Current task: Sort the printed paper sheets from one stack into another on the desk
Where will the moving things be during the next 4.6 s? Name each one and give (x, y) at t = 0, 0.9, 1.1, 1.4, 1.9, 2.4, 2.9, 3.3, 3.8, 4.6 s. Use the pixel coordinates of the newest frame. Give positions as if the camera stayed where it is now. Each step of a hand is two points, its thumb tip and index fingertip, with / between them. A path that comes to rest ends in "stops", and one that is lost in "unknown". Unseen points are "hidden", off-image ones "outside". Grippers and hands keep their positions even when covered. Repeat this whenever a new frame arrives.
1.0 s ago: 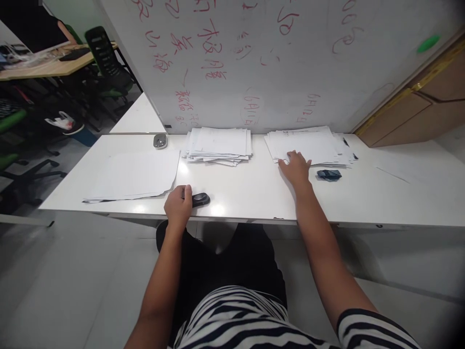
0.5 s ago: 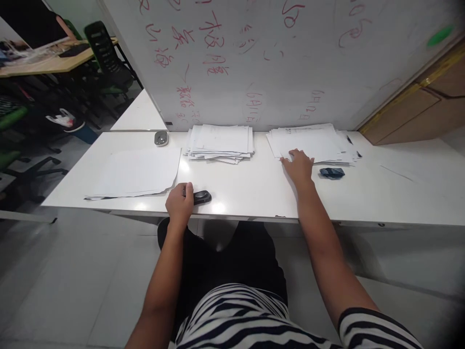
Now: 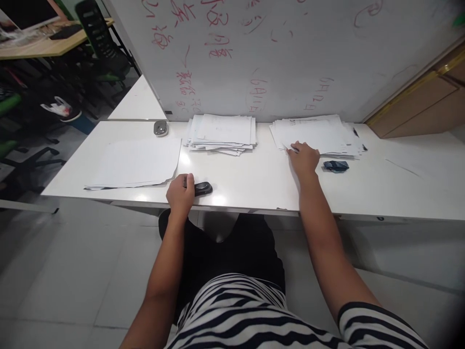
set of printed sheets with round stamp: (308, 134) (305, 133) (305, 133) (302, 125) (248, 184) (253, 190) (246, 187) (246, 184) (248, 186) (241, 206)
left hand: (190, 176)/(191, 180) (190, 175)/(191, 180) (189, 175)/(191, 180) (189, 175)/(191, 179) (210, 196)/(209, 180) (221, 200)/(220, 183) (210, 195)/(206, 199) (218, 194)/(216, 189) (216, 195)/(217, 188) (194, 180)/(193, 192)

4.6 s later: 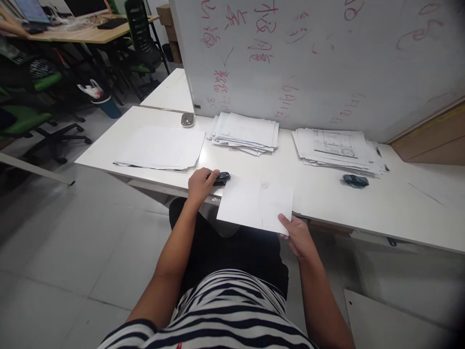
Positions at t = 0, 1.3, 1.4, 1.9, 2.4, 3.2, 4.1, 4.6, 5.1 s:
set of printed sheets with round stamp: (256, 203) (253, 206) (252, 207) (261, 208) (278, 203) (245, 128) stops
set of white printed sheets: (334, 144) (334, 144) (334, 144) (334, 144) (334, 144) (334, 144) (337, 142) (337, 143) (294, 158)
left hand: (217, 170)/(213, 181) (218, 174)/(219, 176) (218, 174)/(219, 175) (213, 169)/(215, 172) (212, 170)/(214, 171) (211, 170)/(213, 173) (211, 169)/(213, 170) (211, 169)/(213, 170) (221, 170)/(218, 166)
right hand: (279, 215)/(275, 217) (274, 213)/(272, 219) (274, 213)/(271, 219) (283, 214)/(280, 213) (301, 214)/(298, 212) (278, 144)/(288, 133) (327, 152)/(321, 151) (324, 148)/(320, 152) (311, 178)/(310, 170)

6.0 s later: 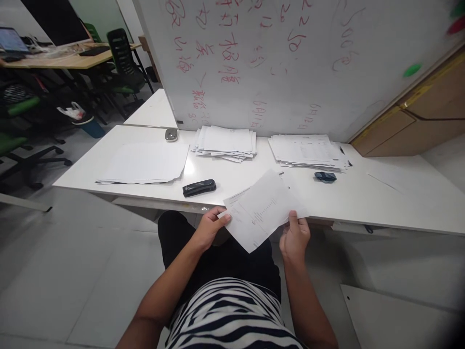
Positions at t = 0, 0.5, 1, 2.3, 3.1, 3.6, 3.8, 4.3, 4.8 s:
black stapler: (199, 187) (199, 187) (199, 187) (199, 187) (201, 185) (202, 189) (203, 188) (206, 188) (209, 191)
set of white printed sheets: (263, 208) (265, 183) (243, 189) (245, 189) (245, 203) (235, 205) (235, 206) (234, 207) (254, 205)
left hand: (230, 215)/(228, 217) (223, 189)/(217, 188) (223, 186)/(218, 181) (225, 189)/(225, 185) (208, 183)/(201, 184) (209, 181)/(204, 190) (209, 181)/(205, 184) (208, 182)/(209, 184) (208, 181)/(205, 189)
right hand: (293, 212)/(292, 206) (285, 198)/(286, 190) (265, 193)/(267, 182) (260, 201)/(261, 201) (262, 212)/(262, 213) (253, 211)/(254, 215) (254, 210)/(254, 215) (252, 212)/(252, 214) (277, 207)/(275, 210)

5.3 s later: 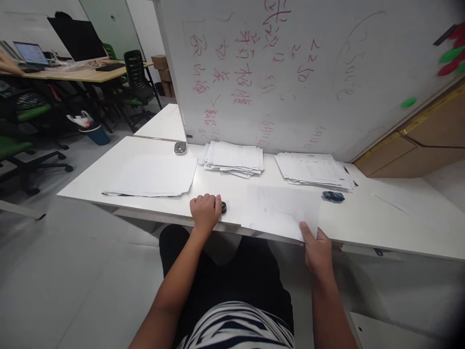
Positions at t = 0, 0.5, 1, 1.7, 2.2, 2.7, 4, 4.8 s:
set of white printed sheets: (282, 211) (237, 150) (236, 154) stops
right hand: (302, 222)/(301, 219) (254, 157)/(257, 153) (285, 169)/(292, 162) (303, 173)/(303, 171) (290, 173)/(300, 170) (296, 172)/(298, 170) (290, 174)/(294, 170) (292, 173)/(290, 171)

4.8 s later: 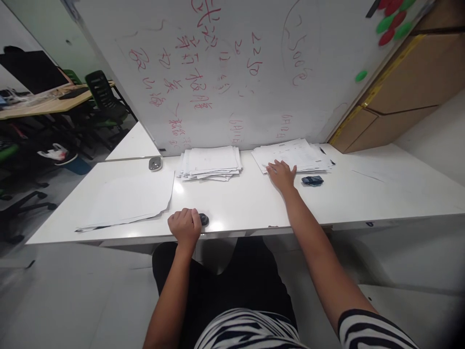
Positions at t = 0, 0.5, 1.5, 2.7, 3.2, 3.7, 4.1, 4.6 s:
set of printed sheets with corner stamp: (285, 156) (286, 156) (262, 175) (236, 222) (208, 221) (230, 234) (235, 214) (241, 187)
single white paper sheet: hidden hidden hidden (261, 237) (268, 190) (285, 149) (286, 157) (286, 157)
left hand: (193, 211)/(194, 220) (194, 212)/(195, 221) (195, 211)/(195, 213) (223, 230)/(217, 222) (186, 238)/(184, 224) (213, 239)/(209, 226) (218, 220)/(215, 209) (232, 201)/(229, 197)
right hand: (269, 167)/(268, 165) (270, 169)/(267, 167) (294, 184)/(287, 176) (269, 240)/(279, 229) (287, 188)/(294, 177) (304, 157)/(315, 150) (258, 201)/(256, 185) (257, 192)/(262, 191)

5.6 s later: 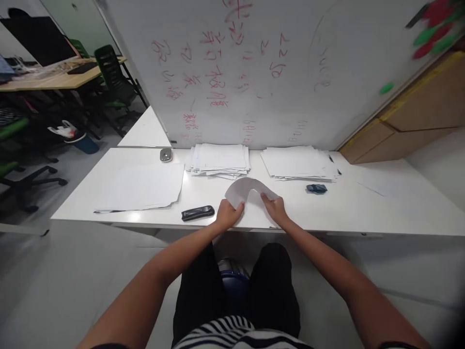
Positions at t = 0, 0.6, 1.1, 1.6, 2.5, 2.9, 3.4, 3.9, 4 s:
set of printed sheets with corner stamp: (250, 189) (247, 184) (258, 191) (246, 231) (232, 237) (231, 240) (258, 246) (237, 177) (225, 160)
left hand: (243, 203)/(242, 199) (232, 195)/(232, 196) (235, 212)/(225, 196) (203, 216)/(202, 207) (207, 209)/(203, 214) (203, 209)/(203, 213) stops
right hand: (262, 194)/(260, 192) (260, 197)/(259, 192) (271, 204)/(269, 201) (260, 244)/(259, 239) (248, 247)/(247, 240) (246, 250)/(245, 244) (277, 260)/(275, 253) (252, 186)/(251, 184) (239, 166)/(239, 166)

